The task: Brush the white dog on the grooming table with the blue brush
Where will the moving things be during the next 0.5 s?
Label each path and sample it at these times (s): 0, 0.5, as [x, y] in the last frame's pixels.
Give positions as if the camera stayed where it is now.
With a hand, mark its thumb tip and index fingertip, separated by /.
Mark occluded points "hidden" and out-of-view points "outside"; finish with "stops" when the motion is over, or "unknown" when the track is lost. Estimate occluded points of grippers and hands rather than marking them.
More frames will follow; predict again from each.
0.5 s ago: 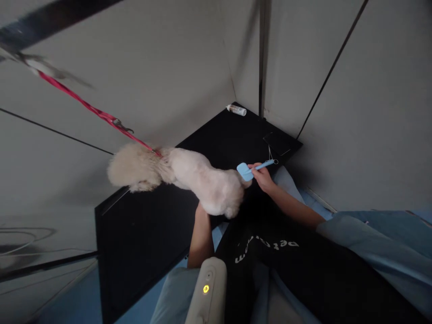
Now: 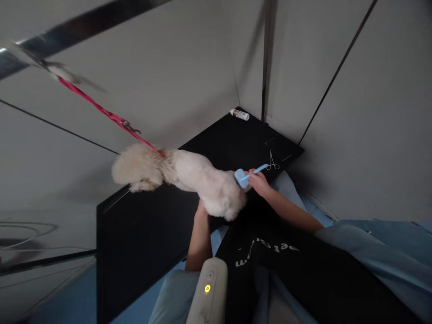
blue slicker brush: [248, 175] [253, 186]
right hand: [247, 173]/[251, 174] [245, 178]/[241, 183]

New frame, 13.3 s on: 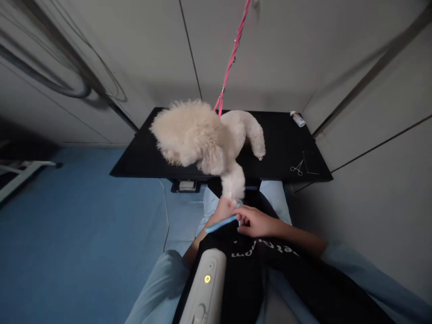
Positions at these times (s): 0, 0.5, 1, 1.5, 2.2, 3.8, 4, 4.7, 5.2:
blue slicker brush: [225, 222] [227, 227] [245, 191] [249, 182] [269, 170] [258, 175] [258, 179] [264, 183] [252, 198]
white fluffy dog: [215, 140] [217, 137] [217, 136] [223, 140] [228, 140] [233, 144] [237, 145] [251, 153] [253, 147]
left hand: [236, 205]/[235, 210] [234, 199]/[233, 202] [236, 202]/[229, 201] [223, 214]/[223, 222] [211, 208]/[215, 223] [248, 210]/[237, 209] [249, 209]/[237, 207] [248, 213]/[245, 215] [237, 205]/[233, 222]
right hand: [237, 229]/[230, 218] [231, 233]/[228, 225] [246, 188]/[247, 186] [245, 180]/[247, 179] [254, 178]/[255, 177] [249, 182]/[251, 182] [254, 182]/[255, 181] [257, 188]/[258, 186] [253, 193]/[254, 191]

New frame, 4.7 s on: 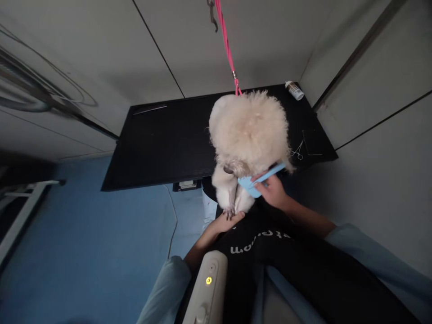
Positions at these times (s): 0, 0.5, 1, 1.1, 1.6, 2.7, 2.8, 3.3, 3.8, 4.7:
blue slicker brush: [259, 180] [246, 200] [264, 186] [261, 172] [239, 174] [242, 171] [240, 171] [260, 171] [261, 181] [270, 169]
white fluffy dog: [243, 144] [243, 138] [230, 129] [222, 130] [222, 139] [224, 126] [225, 124] [223, 137] stops
left hand: [246, 212]/[245, 211] [233, 207]/[232, 222] [226, 200]/[230, 215] [224, 197]/[226, 213] [220, 212]/[221, 226] [221, 203]/[223, 189] [227, 203]/[226, 185] [229, 211]/[228, 203] [230, 228]/[217, 219] [212, 226]/[197, 225]
right hand: [252, 187]/[252, 185] [247, 195]/[248, 192] [251, 187]/[253, 184] [252, 179]/[255, 177] [236, 177]/[238, 174] [241, 159]/[240, 161] [238, 157]/[237, 160] [246, 176]/[248, 171] [249, 194]/[248, 188] [255, 177]/[255, 175]

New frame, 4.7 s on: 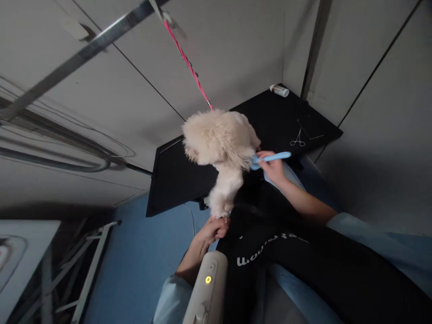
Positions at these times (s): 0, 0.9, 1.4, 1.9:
blue slicker brush: [267, 158] [258, 154] [280, 164] [252, 190]
white fluffy dog: [224, 146] [224, 145] [237, 135] [252, 123]
left hand: [229, 221]/[219, 225] [228, 211]/[230, 223] unknown
right hand: [255, 169]/[257, 169] [238, 170]/[243, 168] [270, 162]/[277, 166] [256, 194]/[250, 193]

